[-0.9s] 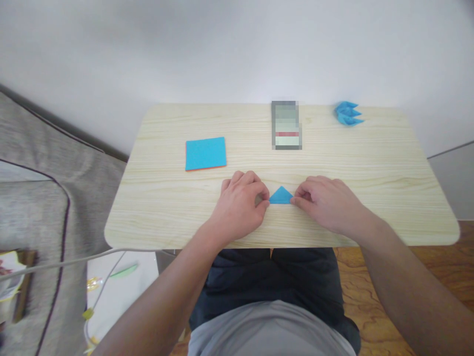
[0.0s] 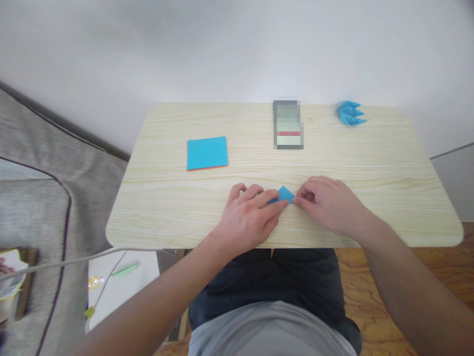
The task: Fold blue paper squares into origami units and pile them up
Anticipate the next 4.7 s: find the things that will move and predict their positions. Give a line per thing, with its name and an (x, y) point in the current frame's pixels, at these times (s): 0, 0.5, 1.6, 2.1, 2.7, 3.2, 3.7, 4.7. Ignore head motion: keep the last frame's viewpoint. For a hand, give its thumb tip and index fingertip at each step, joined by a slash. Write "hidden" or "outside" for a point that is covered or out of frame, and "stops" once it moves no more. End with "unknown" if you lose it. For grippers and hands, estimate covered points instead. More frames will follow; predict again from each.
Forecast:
folded blue origami paper: (284, 196) (284, 196) (284, 197) (283, 197) (283, 197) (283, 197) (284, 194) (286, 159)
left hand: (280, 213)/(289, 204) (280, 213)/(288, 205) (264, 217)/(279, 204) (264, 215)/(273, 206) (266, 212)/(273, 207) (278, 204)/(282, 192) (278, 197)/(283, 188) (285, 158)/(285, 160)
right hand: (297, 197)/(302, 202) (297, 198)/(302, 202) (303, 200)/(300, 201) (305, 202)/(294, 202) (302, 213)/(288, 207) (300, 204)/(297, 204) (296, 196)/(294, 192) (302, 159)/(306, 153)

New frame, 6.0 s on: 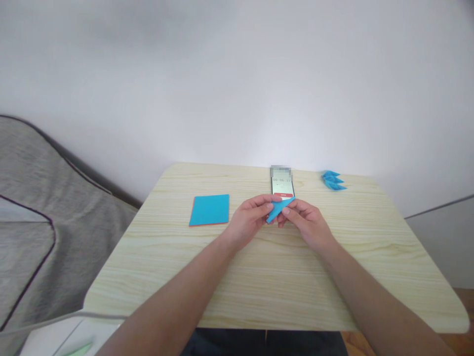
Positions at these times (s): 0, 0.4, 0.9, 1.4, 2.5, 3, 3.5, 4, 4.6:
folded blue origami paper: (278, 208) (279, 206) (279, 210) (283, 210) (291, 220) (284, 215) (278, 213) (276, 208) (275, 208)
left hand: (276, 206)/(281, 201) (277, 207)/(281, 202) (276, 208)/(277, 202) (273, 203)/(279, 201) (285, 216)/(287, 209) (277, 207)/(277, 207) (274, 204)/(271, 207) (278, 207)/(274, 216) (280, 208)/(275, 211)

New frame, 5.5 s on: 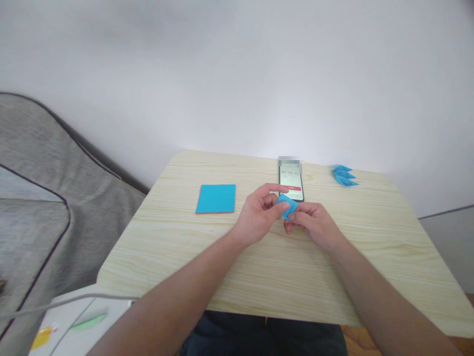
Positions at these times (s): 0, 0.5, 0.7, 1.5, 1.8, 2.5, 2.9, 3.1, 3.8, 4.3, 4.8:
left hand: (293, 205)/(288, 193) (293, 205)/(288, 196) (285, 196)/(288, 189) (280, 198)/(277, 187) (286, 198)/(284, 205) (285, 194)/(284, 202) (287, 196)/(285, 201) (293, 205)/(287, 209) (292, 200)/(283, 214) (288, 198)/(281, 214) (283, 194)/(277, 211)
right hand: (286, 216)/(287, 224) (284, 218)/(284, 223) (287, 214)/(285, 218) (287, 211)/(290, 219) (285, 215)/(286, 220) (288, 208)/(288, 213) (289, 210)/(288, 219) (293, 205)/(292, 216) (293, 205)/(291, 215) (293, 204)/(292, 218) (290, 207)/(290, 222)

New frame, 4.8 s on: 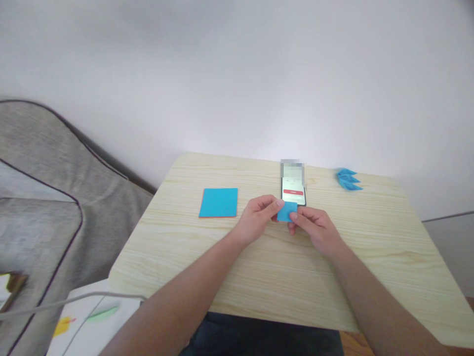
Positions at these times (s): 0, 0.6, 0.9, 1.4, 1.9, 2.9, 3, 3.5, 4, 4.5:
folded blue origami paper: (287, 212) (293, 208) (296, 221) (295, 227) (294, 229) (294, 235) stops
left hand: (285, 202)/(278, 218) (288, 211)/(283, 222) (295, 217)/(287, 228) (287, 235)/(292, 224) (292, 237)/(294, 227) (288, 240)/(291, 242) (289, 239)/(289, 239) (287, 236)/(286, 234) (287, 233)/(285, 233) (288, 231)/(285, 232)
right hand: (291, 215)/(291, 229) (295, 216)/(294, 229) (305, 219)/(297, 224) (301, 219)/(299, 231) (297, 220)/(300, 235) (302, 245)/(293, 237) (301, 246)/(295, 238) (302, 240)/(300, 238) (303, 237)/(303, 235) (304, 234)/(307, 236)

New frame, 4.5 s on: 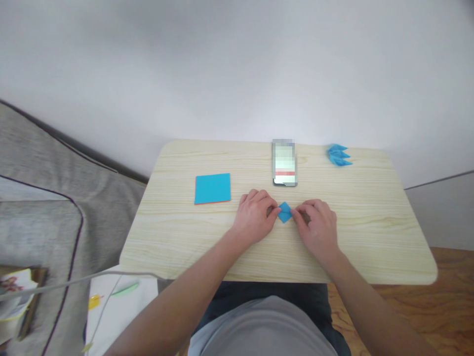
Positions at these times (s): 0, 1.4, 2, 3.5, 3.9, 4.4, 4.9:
right hand: (294, 211)/(297, 213) (292, 212)/(292, 210) (289, 208)/(290, 202) (286, 210)/(285, 202) (294, 213)/(287, 212) stops

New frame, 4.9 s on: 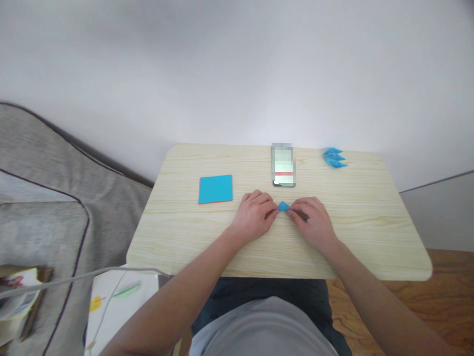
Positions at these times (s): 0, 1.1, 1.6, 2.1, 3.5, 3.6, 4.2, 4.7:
left hand: (277, 211)/(277, 212) (280, 208)/(276, 210) (269, 214)/(279, 207) (281, 207)/(285, 207) (277, 209)/(281, 204) (277, 209)/(282, 202) (279, 212)/(284, 204) (274, 201)/(281, 200)

